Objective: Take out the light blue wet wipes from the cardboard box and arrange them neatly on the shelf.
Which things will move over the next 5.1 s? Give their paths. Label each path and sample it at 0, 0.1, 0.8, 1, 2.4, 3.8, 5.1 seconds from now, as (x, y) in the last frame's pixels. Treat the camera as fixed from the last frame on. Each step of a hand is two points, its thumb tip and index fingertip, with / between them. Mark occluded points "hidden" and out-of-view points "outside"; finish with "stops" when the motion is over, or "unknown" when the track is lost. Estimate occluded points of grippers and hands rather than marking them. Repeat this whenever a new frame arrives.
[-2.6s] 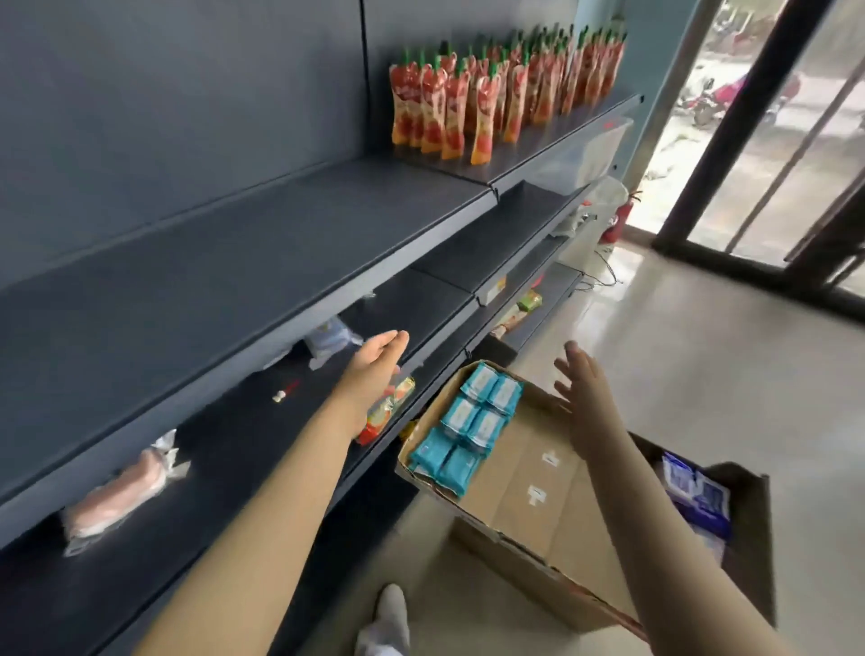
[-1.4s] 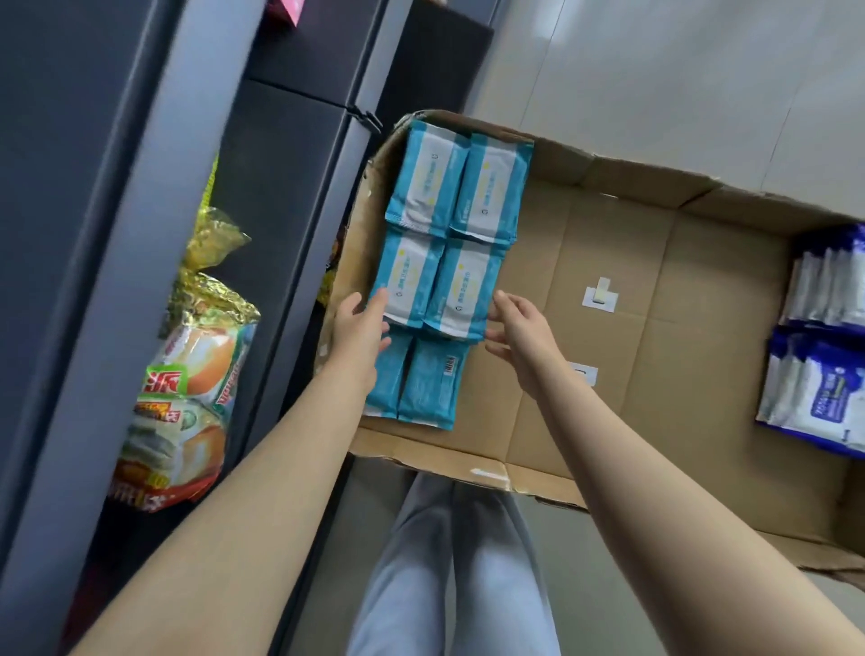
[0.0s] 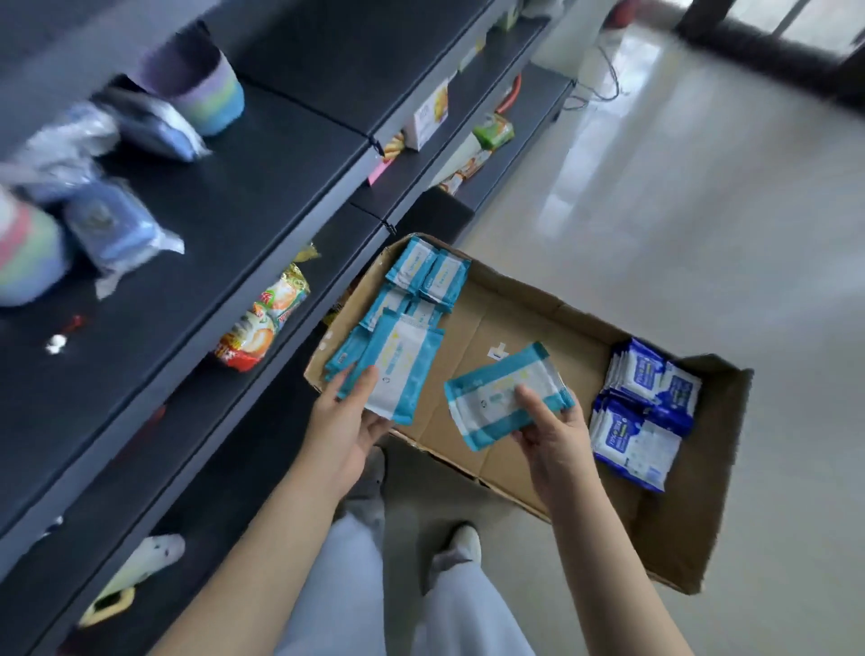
light blue wet wipes pack: (395, 365) (367, 371) hidden hidden hidden hidden hidden
light blue wet wipes pack: (507, 395) (523, 381) hidden hidden hidden hidden hidden
left hand: (374, 371)/(373, 359) (358, 397)/(354, 371) unknown
right hand: (518, 387)/(532, 378) (536, 376)/(554, 365) unknown

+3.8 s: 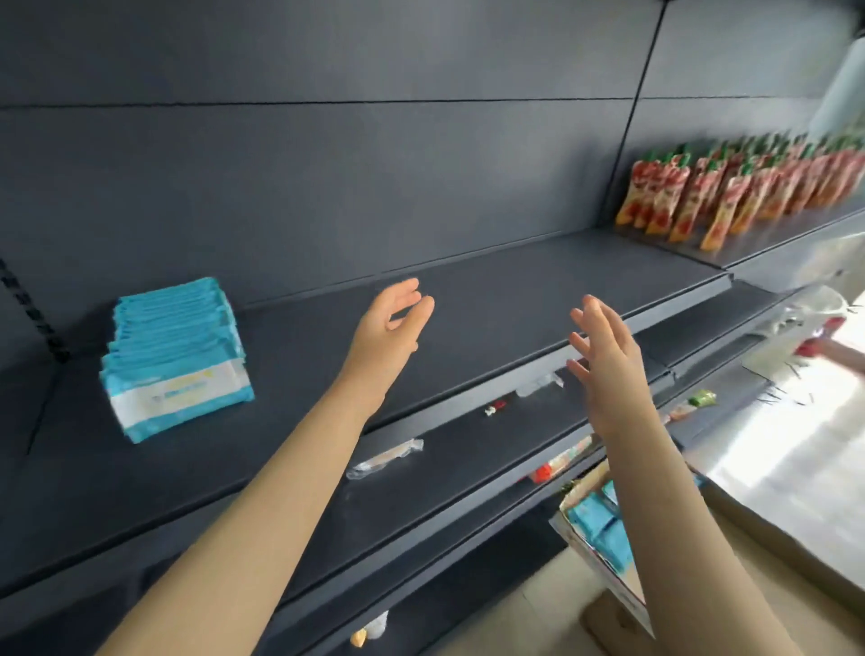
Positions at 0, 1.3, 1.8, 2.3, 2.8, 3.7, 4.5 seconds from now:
light blue wet wipes pack: (652, 463) (652, 463) (652, 463) (655, 468) (697, 476) (561, 382) (211, 433)
light blue wet wipes pack: (681, 484) (681, 484) (681, 484) (674, 490) (760, 517) (632, 361) (354, 365)
left hand: (425, 296)/(419, 276) (657, 460)/(643, 459) (649, 459)/(634, 453) (642, 467)/(637, 466) (679, 474)/(682, 476) (552, 394)/(540, 378) (169, 433)/(159, 442)
right hand: (590, 300)/(582, 296) (750, 502)/(736, 513) (695, 476)/(691, 491) (681, 487)/(687, 498) (766, 518)/(768, 519) (663, 360)/(644, 356) (372, 355)/(371, 351)

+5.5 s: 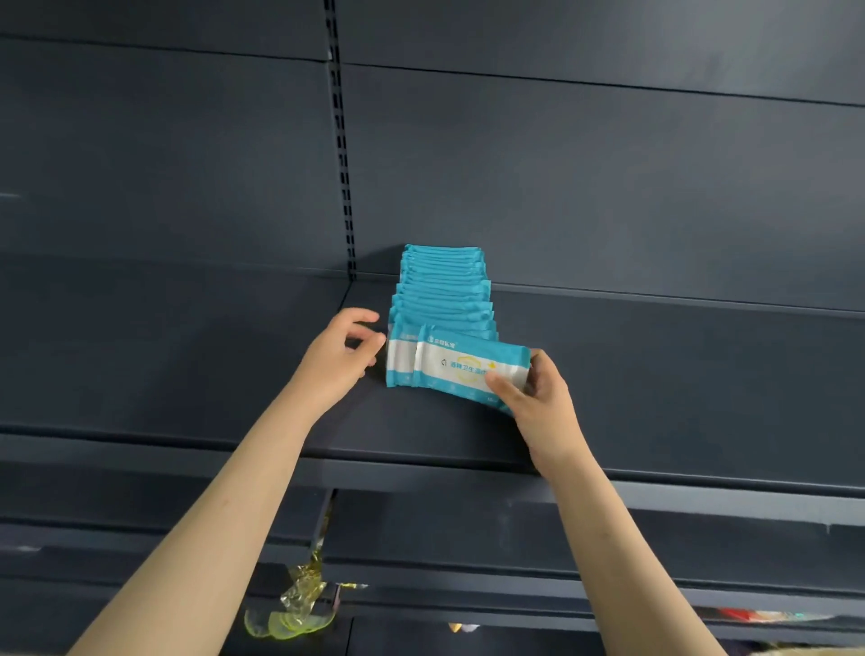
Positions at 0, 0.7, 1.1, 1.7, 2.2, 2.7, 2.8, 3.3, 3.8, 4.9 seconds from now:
light blue wet wipes pack: (470, 367) (440, 362) (447, 365) stops
left hand: (378, 332)/(379, 315) (401, 352)/(400, 316) (449, 298)/(450, 269) outside outside outside outside outside outside outside
right hand: (488, 372)/(498, 360) (458, 367)/(483, 349) (562, 320)/(569, 309) outside outside outside outside outside outside outside

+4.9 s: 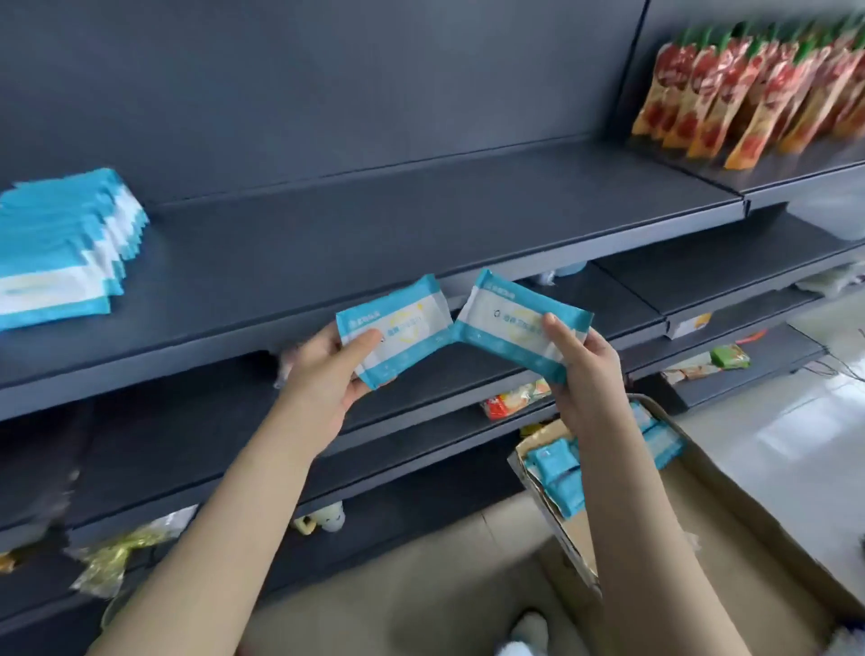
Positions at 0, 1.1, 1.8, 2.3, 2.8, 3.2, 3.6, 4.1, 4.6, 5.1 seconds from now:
light blue wet wipes pack: (396, 329) (16, 300) hidden hidden hidden hidden hidden hidden hidden hidden
light blue wet wipes pack: (523, 325) (140, 293) (41, 304) (35, 298) (41, 309) stops
left hand: (378, 334)/(379, 320) outside outside outside outside (291, 182)/(294, 162) (567, 269)/(565, 261) (616, 375)/(611, 379) (618, 418)/(607, 416) (621, 412)/(611, 413)
right hand: (545, 321)/(541, 321) (138, 274)/(151, 267) (36, 287)/(74, 261) (58, 312)/(69, 265) (91, 201)/(133, 187) (433, 188)/(451, 182) (716, 299)/(715, 300) (715, 440)/(717, 453) (676, 454)/(673, 461) (669, 448)/(666, 456)

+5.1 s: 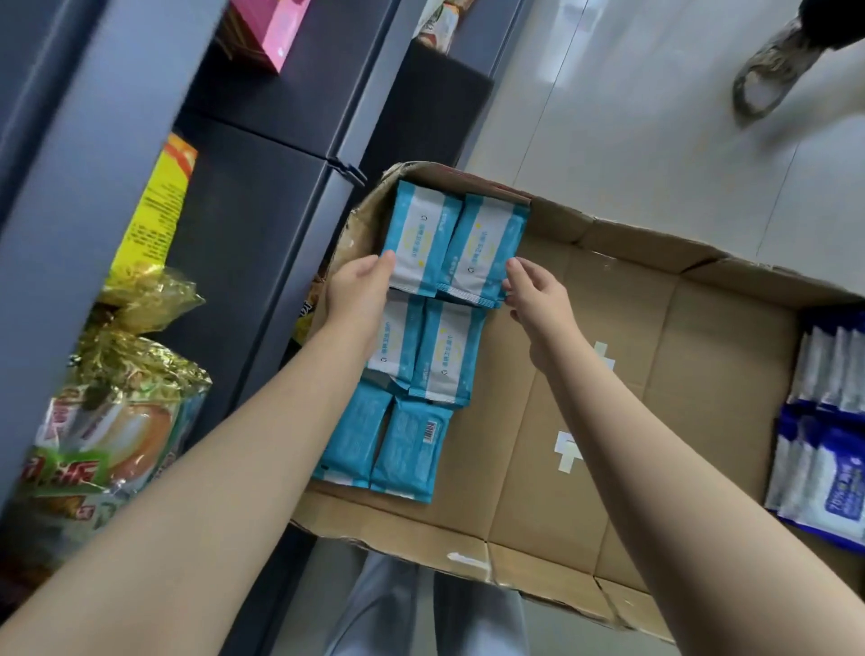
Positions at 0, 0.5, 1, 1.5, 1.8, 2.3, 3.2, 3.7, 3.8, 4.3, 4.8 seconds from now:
light blue wet wipes pack: (420, 238) (429, 245) (435, 271) (450, 566) hidden hidden hidden hidden hidden hidden hidden
light blue wet wipes pack: (484, 250) (485, 273) (517, 314) (671, 575) hidden hidden hidden hidden hidden hidden hidden
left hand: (390, 253)/(381, 256) (408, 258)/(393, 257) (422, 283)/(420, 276) (420, 652)/(418, 584) unknown
right hand: (509, 260)/(510, 260) (491, 285)/(503, 281) (521, 333)/(531, 323) (733, 630)/(693, 561) unknown

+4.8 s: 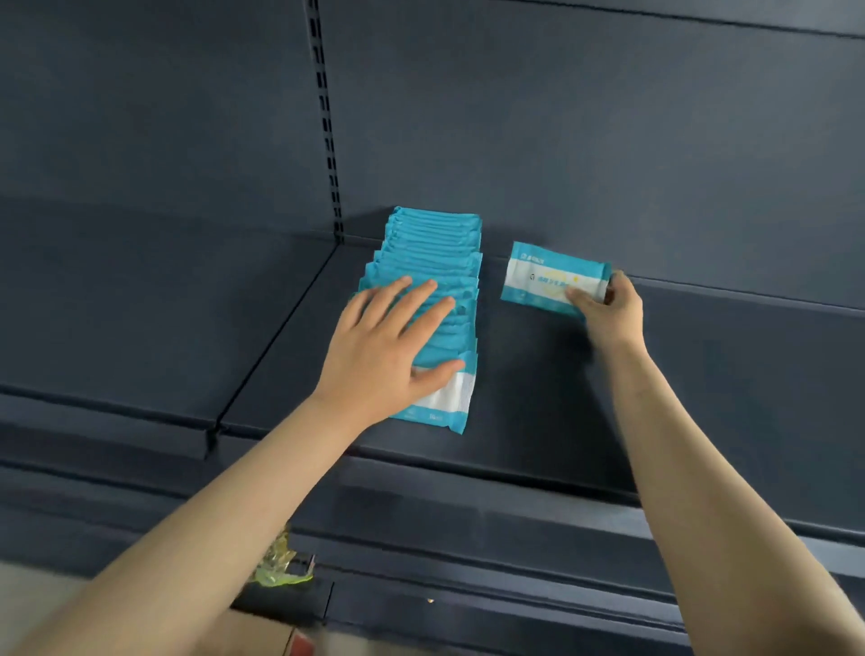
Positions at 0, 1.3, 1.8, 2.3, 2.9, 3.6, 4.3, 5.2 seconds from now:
light blue wet wipes pack: (556, 280) (551, 255) (551, 255) (551, 255) hidden hidden hidden hidden
left hand: (453, 348)/(436, 297) (458, 349)/(438, 284) (586, 357)/(580, 309) outside outside outside outside outside
right hand: (571, 288)/(584, 278) (612, 252)/(632, 249) outside outside outside outside outside outside

